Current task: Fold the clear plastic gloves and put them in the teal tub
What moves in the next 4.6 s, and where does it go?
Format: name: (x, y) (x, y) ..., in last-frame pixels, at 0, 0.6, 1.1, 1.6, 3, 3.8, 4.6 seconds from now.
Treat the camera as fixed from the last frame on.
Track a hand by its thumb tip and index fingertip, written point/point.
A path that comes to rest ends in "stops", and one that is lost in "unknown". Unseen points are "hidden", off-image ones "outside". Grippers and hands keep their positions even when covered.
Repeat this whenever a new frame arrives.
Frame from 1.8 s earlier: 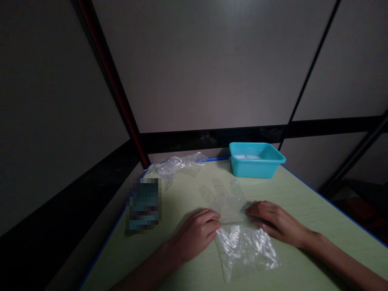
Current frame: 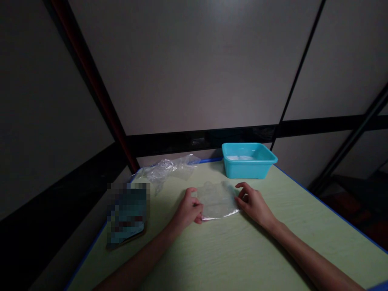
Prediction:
left hand: (202, 207)/(198, 192) (204, 209)/(196, 191) (206, 208)/(195, 191) (204, 206)/(195, 191) (220, 205)/(216, 187) (220, 212)/(218, 190) (210, 213)/(209, 188)
right hand: (238, 198)/(235, 189) (229, 207)/(223, 192) (222, 222)/(219, 195) (222, 221)/(219, 194) (227, 215)/(226, 190) (232, 207)/(226, 195) (238, 228)/(236, 226)

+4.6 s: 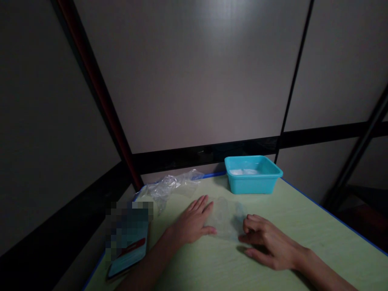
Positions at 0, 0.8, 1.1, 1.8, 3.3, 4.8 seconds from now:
clear plastic glove: (224, 220) (231, 233) (233, 233) (223, 236) (229, 229) (223, 223)
left hand: (216, 235)/(214, 205) (231, 244)/(215, 212) (230, 247)/(216, 211) (232, 259)/(216, 219) (231, 261)/(213, 216) (201, 228)/(211, 219)
right hand: (248, 254)/(246, 251) (249, 217)/(244, 220) (252, 209)/(247, 211) (219, 230)/(215, 208) (238, 212)/(234, 198) (233, 264)/(232, 264)

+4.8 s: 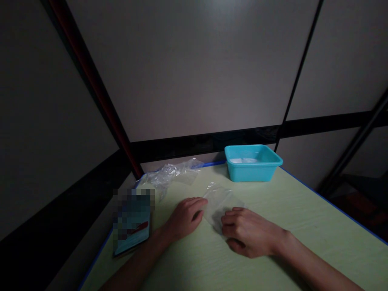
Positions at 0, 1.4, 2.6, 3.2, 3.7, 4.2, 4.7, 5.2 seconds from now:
clear plastic glove: (222, 208) (219, 204) (223, 231) (214, 227) (219, 222) (217, 221) (215, 224) (221, 221)
left hand: (201, 212)/(211, 204) (205, 227)/(211, 215) (206, 201)/(202, 202) (205, 200)/(206, 194) (214, 192)/(219, 181) (195, 211)/(201, 205) (196, 212)/(202, 202) (233, 235)/(220, 198)
right hand: (231, 243)/(230, 243) (243, 223)/(238, 224) (239, 198)/(239, 203) (236, 211)/(234, 217) (242, 207)/(243, 212) (224, 220)/(219, 195) unknown

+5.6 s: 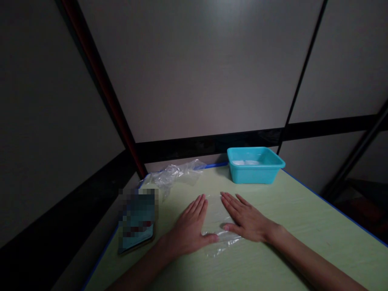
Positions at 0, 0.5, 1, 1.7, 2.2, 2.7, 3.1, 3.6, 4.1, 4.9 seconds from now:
left hand: (216, 240)/(208, 202) (198, 197)/(208, 200) (206, 201)/(217, 213) (207, 201)/(216, 212) (209, 203)/(217, 210) (217, 228)/(210, 200) (215, 228)/(206, 200) (207, 217)/(203, 195) (202, 208)/(202, 194) (201, 206)/(200, 193)
right hand: (225, 229)/(221, 199) (244, 218)/(238, 216) (253, 241)/(257, 246) (253, 239)/(256, 242) (241, 219)/(232, 206) (227, 222)/(223, 195) stops

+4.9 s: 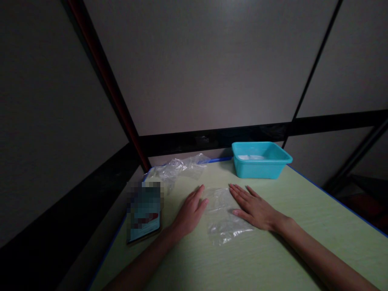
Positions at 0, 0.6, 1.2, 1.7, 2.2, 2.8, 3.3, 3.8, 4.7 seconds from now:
clear plastic glove: (225, 215) (226, 215) (226, 213) (226, 214) (226, 214) (226, 213) (222, 208) (222, 209) (217, 197)
left hand: (206, 200)/(205, 187) (203, 185)/(215, 186) (187, 179)/(203, 180) (202, 186)/(218, 196) (203, 185)/(218, 196) (202, 186)/(217, 196) (203, 187)/(213, 194) (201, 190)/(205, 195) (203, 197)/(198, 191)
right hand: (234, 214)/(229, 189) (235, 212)/(229, 187) (247, 185)/(240, 183) (259, 229)/(260, 234) (255, 233)/(261, 238) (249, 216)/(238, 212) (244, 209)/(236, 209) (243, 209)/(237, 209) (236, 192)/(233, 185)

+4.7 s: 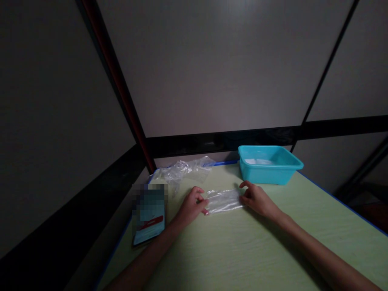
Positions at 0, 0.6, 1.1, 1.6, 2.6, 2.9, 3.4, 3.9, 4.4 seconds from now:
left hand: (209, 200)/(204, 194) (207, 199)/(202, 193) (215, 214)/(214, 193) (196, 204)/(208, 186) (237, 242)/(245, 212) (238, 245)/(245, 213) unknown
right hand: (243, 197)/(239, 189) (243, 198)/(236, 186) (242, 198)/(235, 186) (248, 205)/(246, 201) (251, 218)/(243, 213) (252, 216)/(243, 213) (250, 218)/(241, 210) stops

